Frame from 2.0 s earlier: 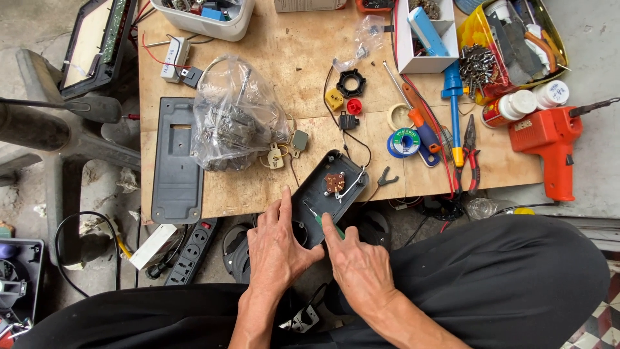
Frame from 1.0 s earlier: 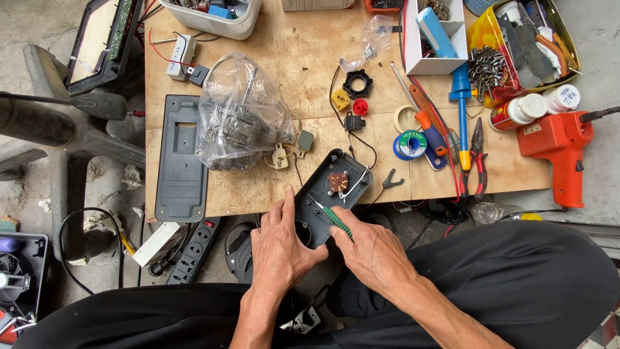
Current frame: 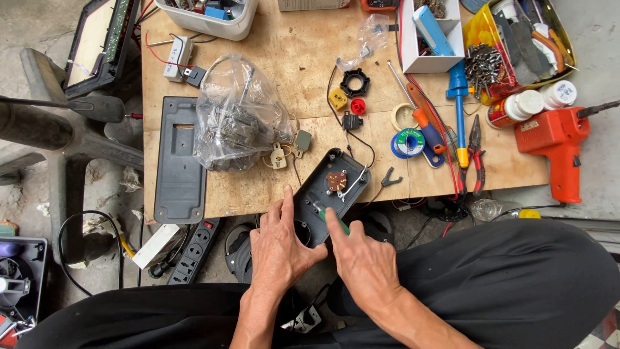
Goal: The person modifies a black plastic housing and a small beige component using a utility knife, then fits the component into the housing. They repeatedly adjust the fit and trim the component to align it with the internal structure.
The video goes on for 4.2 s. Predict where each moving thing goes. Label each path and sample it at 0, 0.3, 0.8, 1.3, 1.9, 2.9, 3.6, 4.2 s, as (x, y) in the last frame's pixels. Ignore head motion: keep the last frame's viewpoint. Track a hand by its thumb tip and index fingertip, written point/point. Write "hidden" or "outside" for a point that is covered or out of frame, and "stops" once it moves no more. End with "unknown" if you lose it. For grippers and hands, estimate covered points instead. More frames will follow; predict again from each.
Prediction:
green utility knife: (338, 223) (357, 199) (375, 147) stops
small beige component with wire: (277, 156) (277, 156) (277, 156) (277, 156) (277, 156) (277, 156) (281, 153) (283, 137)
left hand: (324, 248)/(287, 187) (325, 248)/(287, 188) (327, 243)/(290, 191) (328, 231)/(291, 190) (325, 232)/(292, 189) (331, 241)/(291, 188) stops
right hand: (342, 240)/(331, 208) (353, 219)/(355, 192) (330, 197)/(318, 164) (316, 208)/(304, 180) (320, 211)/(308, 194) (298, 147)/(302, 122) (281, 168)/(282, 143) (289, 129)/(278, 135)

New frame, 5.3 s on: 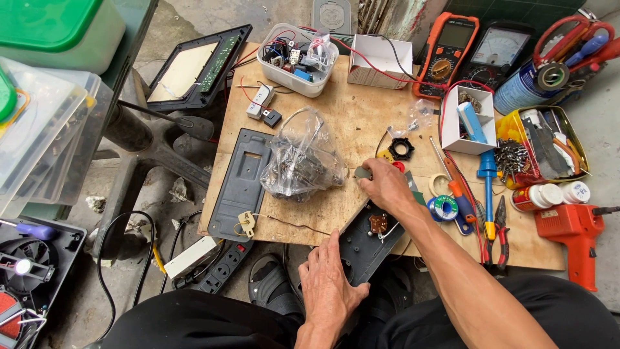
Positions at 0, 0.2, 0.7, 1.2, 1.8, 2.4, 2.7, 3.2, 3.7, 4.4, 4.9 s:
small beige component with gray back: (363, 174) (369, 162) (378, 184) (371, 224) (355, 236) stops
left hand: (367, 287)/(333, 231) (366, 288)/(333, 233) (368, 287)/(334, 231) (369, 288)/(335, 232) (367, 269)/(336, 231) (370, 273)/(335, 233) (374, 277)/(337, 233) (371, 277)/(336, 233) (372, 281)/(337, 235) stops
right hand: (358, 181)/(363, 176) (366, 171)/(370, 157) (387, 182)/(375, 176) (373, 229)/(370, 210) (358, 246)/(359, 226) (357, 244)/(361, 232) (357, 242)/(358, 224) (357, 243)/(363, 237) (357, 241)/(364, 242) stops

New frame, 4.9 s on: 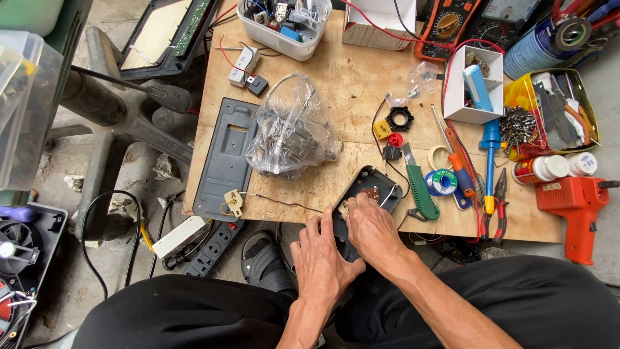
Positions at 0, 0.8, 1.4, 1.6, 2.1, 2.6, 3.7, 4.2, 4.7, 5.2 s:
black plastic housing: (349, 226) (354, 232) (352, 229) (351, 230) (349, 230) (353, 239) (323, 275) (324, 274) (328, 276) (320, 264)
small beige component with gray back: (344, 208) (350, 207) (342, 206) (344, 205) (349, 203) (343, 215) (306, 254) (309, 255) (313, 259) (306, 243)
left hand: (361, 256)/(327, 209) (332, 220)/(332, 211) (331, 218)/(330, 207) (333, 219)/(331, 207) (341, 202)/(327, 212) (337, 216)/(328, 232) (291, 249)/(289, 247) (298, 248)/(290, 251) (304, 250)/(296, 249) (297, 230)/(299, 244)
right hand: (348, 213)/(352, 213) (353, 213)/(355, 197) (342, 211)/(345, 203) (342, 212)/(345, 203) (348, 215)/(356, 185) (354, 212)/(366, 215) (310, 257)/(323, 252) (310, 251)/(321, 242) (317, 252)/(321, 241) (329, 239)/(333, 212)

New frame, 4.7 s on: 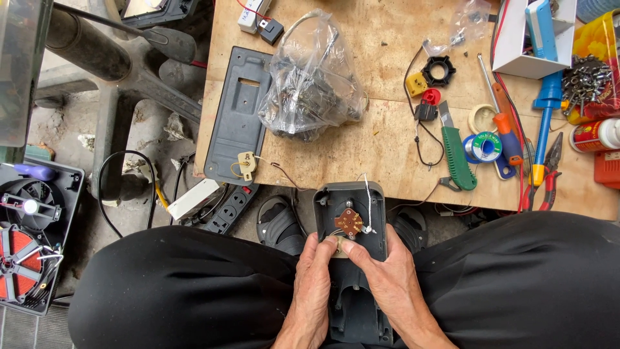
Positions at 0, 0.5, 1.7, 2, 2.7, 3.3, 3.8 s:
black plastic housing: (355, 263) (346, 251) (351, 250) (346, 247) (344, 233) (358, 228) (358, 228)
small beige component with gray back: (340, 246) (332, 227) (340, 224) (337, 213) (341, 208) (347, 203) (339, 195)
left hand: (330, 238)/(320, 232) (322, 213)/(324, 228) (330, 211)/(331, 229) (315, 203)/(339, 218) (324, 213)/(308, 203) (342, 201)/(342, 187) (337, 196)/(322, 180)
right hand: (345, 241)/(349, 227) (358, 227)/(362, 194) (344, 236)/(347, 218) (348, 223)/(345, 224) (350, 217)/(349, 220) (373, 207)/(367, 205) (500, 134)/(507, 125)

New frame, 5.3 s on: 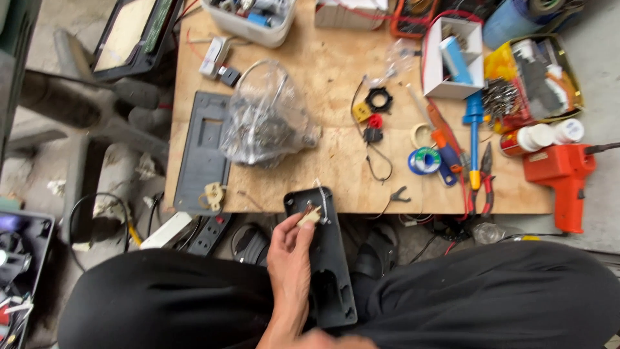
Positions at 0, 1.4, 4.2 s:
small beige component with gray back: (310, 218) (310, 220) (311, 198)
right hand: (247, 282)/(244, 257) (351, 234)/(342, 244) (322, 197)/(314, 184)

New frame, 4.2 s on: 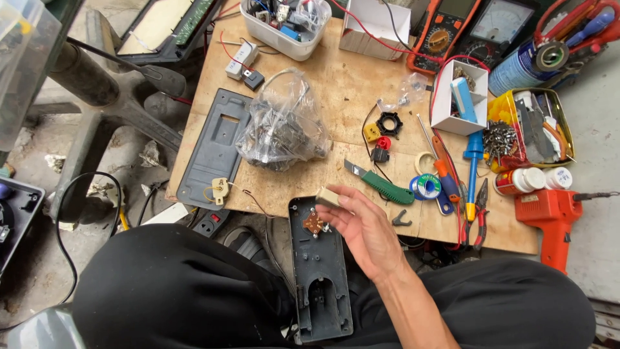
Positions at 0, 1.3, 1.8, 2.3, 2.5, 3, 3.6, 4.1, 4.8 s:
green utility knife: (381, 184) (381, 184) (381, 184) (381, 184) (381, 184) (381, 184) (381, 184) (381, 184) (391, 168)
small beige component with gray back: (328, 199) (334, 202) (331, 197) (343, 203) (329, 207) (317, 232) (312, 234) (332, 230) (342, 212)
right hand: (340, 198)/(331, 186) (333, 214)/(338, 186) (337, 204)/(340, 186) (347, 209)/(345, 193) (333, 218)/(330, 202) (321, 242)/(320, 236) (321, 241)/(314, 231) (339, 231)/(336, 228) (388, 174)/(395, 157)

